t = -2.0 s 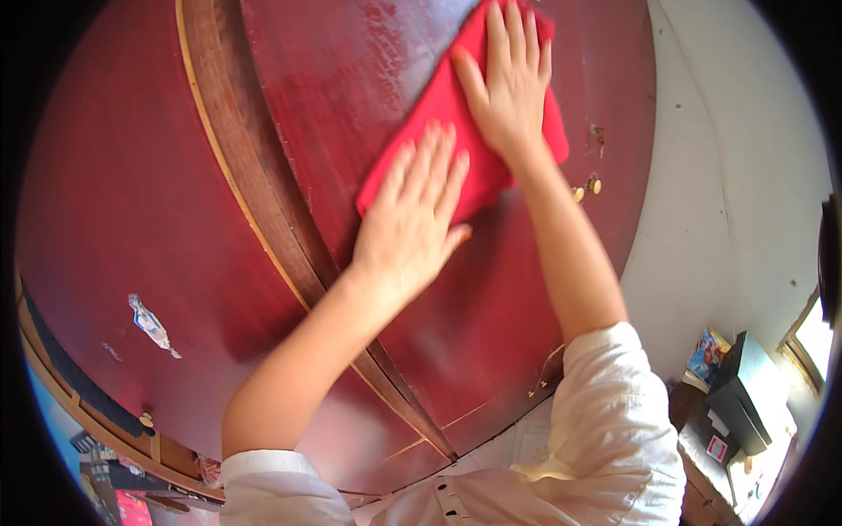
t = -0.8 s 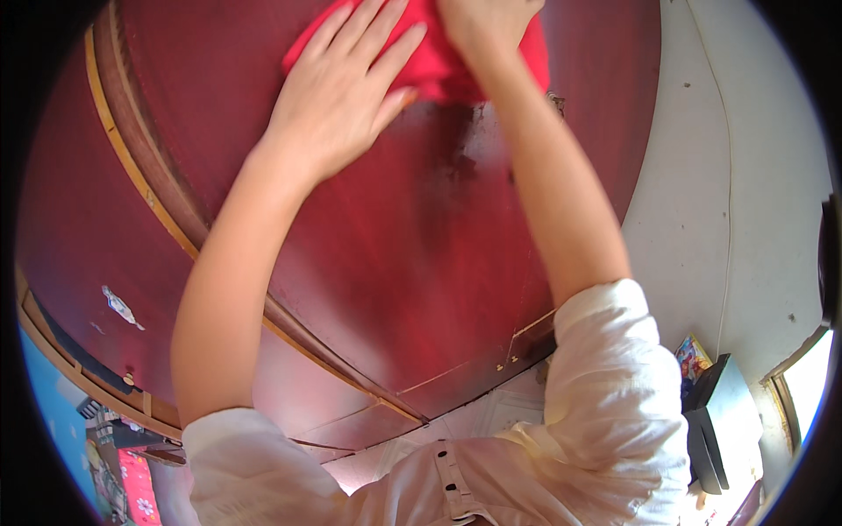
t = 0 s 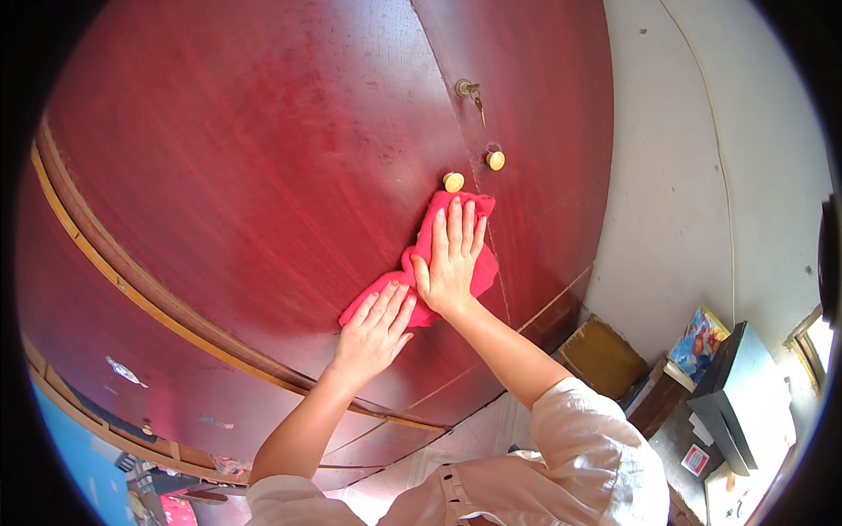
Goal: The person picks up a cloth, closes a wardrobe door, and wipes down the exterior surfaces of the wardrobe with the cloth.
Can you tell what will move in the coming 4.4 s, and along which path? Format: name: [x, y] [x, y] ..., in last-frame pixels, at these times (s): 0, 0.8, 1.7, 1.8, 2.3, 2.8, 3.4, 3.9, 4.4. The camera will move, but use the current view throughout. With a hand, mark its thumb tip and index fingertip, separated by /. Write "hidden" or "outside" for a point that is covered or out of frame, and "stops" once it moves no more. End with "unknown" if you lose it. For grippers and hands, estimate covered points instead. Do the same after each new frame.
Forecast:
red cloth: [432, 266] [458, 258] [443, 312] [455, 323] [466, 355] [397, 389] [344, 359] [309, 268] [420, 362]
left hand: [408, 335]/[409, 296] [441, 324]/[444, 282] [412, 366]/[418, 335] [423, 368]/[432, 340] [443, 382]/[455, 361] [372, 416]/[385, 394] [318, 406]/[312, 376] [318, 351]/[292, 312] [385, 396]/[401, 371]
right hand: [411, 254]/[438, 209] [467, 230]/[506, 198] [437, 296]/[479, 269] [456, 302]/[495, 282] [494, 338]/[513, 334] [423, 379]/[447, 377] [329, 343]/[376, 328] [263, 265]/[273, 209] [431, 348]/[466, 337]

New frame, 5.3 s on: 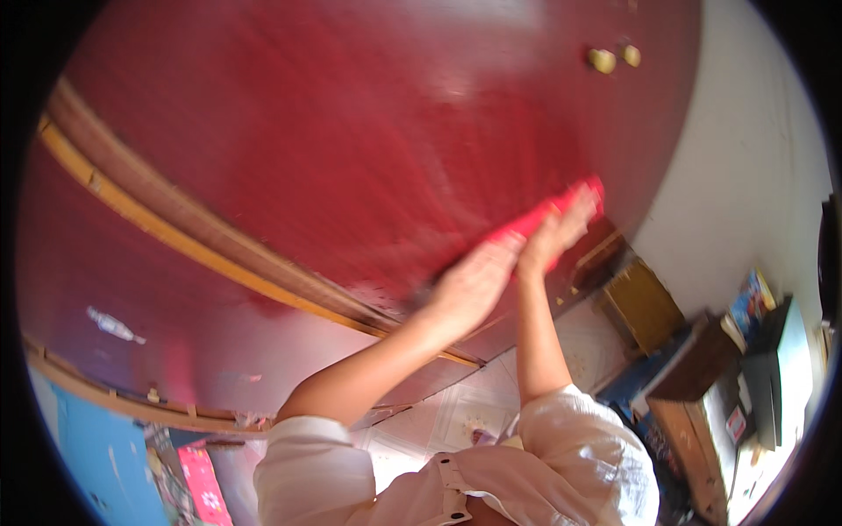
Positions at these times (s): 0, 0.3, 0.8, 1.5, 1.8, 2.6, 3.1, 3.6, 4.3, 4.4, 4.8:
red cloth: [542, 224] [530, 283] [387, 241] hidden hidden [226, 149] [361, 257] hidden hidden hidden [216, 227]
left hand: [489, 281]/[504, 247] [494, 317]/[508, 292] [374, 346]/[369, 310] [274, 265]/[235, 219] [278, 273]/[244, 227] [254, 300]/[245, 275] [274, 312]/[264, 295] [286, 306]/[280, 288] [283, 322]/[272, 292] [283, 320]/[272, 290] [280, 318]/[277, 301]
right hand: [543, 204]/[581, 186] [546, 272]/[567, 269] [343, 247]/[359, 198] unknown

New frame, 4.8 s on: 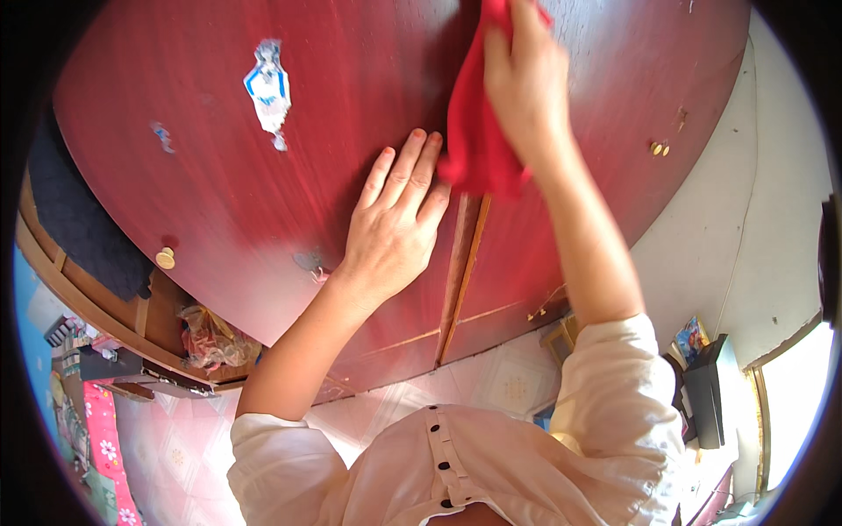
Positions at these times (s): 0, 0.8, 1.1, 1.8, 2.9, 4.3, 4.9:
red cloth: [489, 103] [452, 262] [464, 198] [442, 324] [442, 316] [441, 348] [437, 348]
left hand: [426, 212]/[436, 194] [416, 324]/[426, 311] [414, 315]/[424, 298] [401, 283]/[420, 231] [400, 352]/[407, 320] [401, 358]/[405, 320] [377, 350]/[402, 316]
right hand: [494, 27]/outside [454, 266]/[458, 230] [473, 180]/[476, 143] [448, 309]/[446, 298] [447, 320]/[451, 298] [444, 337]/[443, 325] [442, 340]/[441, 327]

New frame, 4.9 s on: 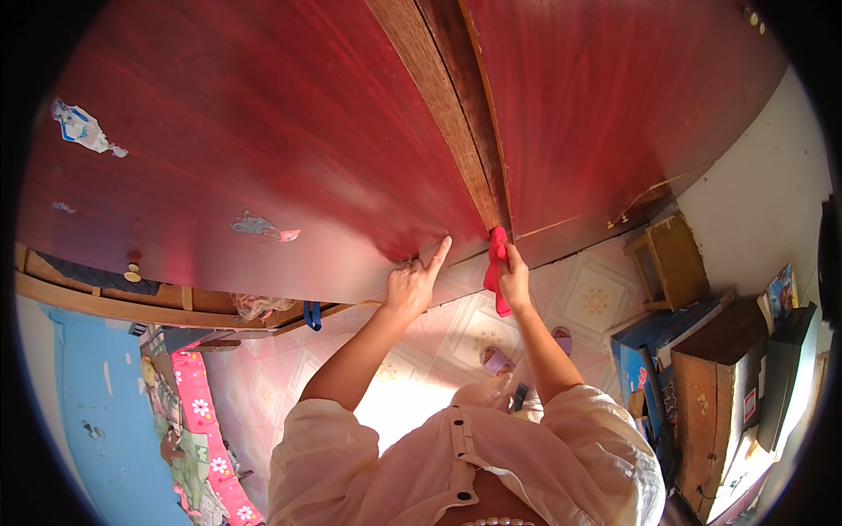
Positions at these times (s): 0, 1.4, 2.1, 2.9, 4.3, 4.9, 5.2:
red cloth: [497, 268] [527, 285] [560, 311] [626, 305] [621, 334] [601, 315] [578, 281]
left hand: [423, 276]/[445, 237] [490, 317]/[498, 298] [538, 314]/[534, 308] [544, 398]/[536, 395] [513, 399]/[508, 397] [511, 409]/[508, 409] [516, 358]/[514, 360]
right hand: [502, 258]/[501, 243] [537, 280]/[535, 266] [582, 305]/[575, 292] [636, 300]/[633, 292] [635, 330]/[634, 320] [621, 312]/[614, 301] [596, 280]/[589, 271]

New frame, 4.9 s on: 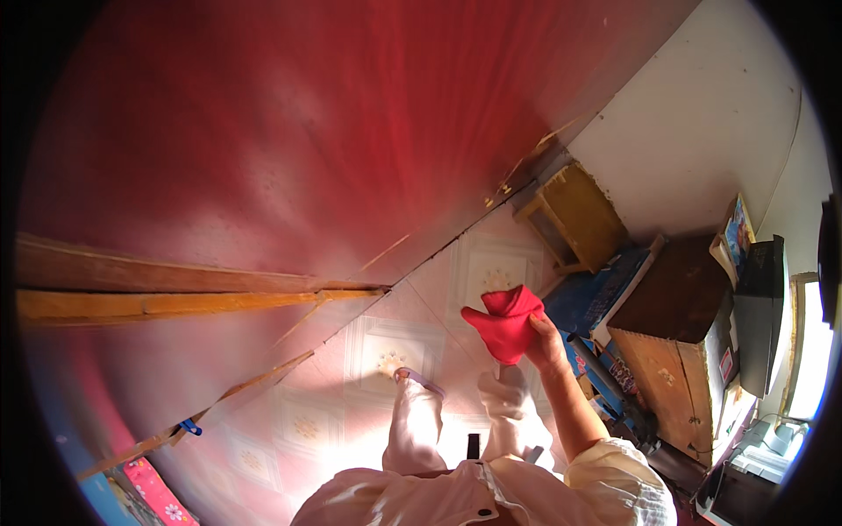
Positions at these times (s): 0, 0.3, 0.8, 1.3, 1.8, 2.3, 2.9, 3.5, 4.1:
red cloth: [507, 322] [463, 288] [440, 263] [439, 268] [434, 245] [429, 235] [385, 237] [442, 213] [488, 191]
left hand: [442, 439]/[438, 440] [425, 382]/[423, 384] [435, 286]/[427, 281] [417, 273]/[413, 278] [397, 259]/[392, 260] [388, 258]/[384, 259] [379, 270]/[373, 275] [403, 254]/[405, 247] [442, 226]/[448, 215]
right hand: [532, 314]/[519, 298] [488, 281]/[475, 271] [454, 254]/[438, 244] [456, 245]/[454, 236] [450, 213]/[468, 209] [439, 210]/[461, 197] [357, 267]/[346, 260] [406, 219]/[430, 196] [480, 162]/[515, 144]

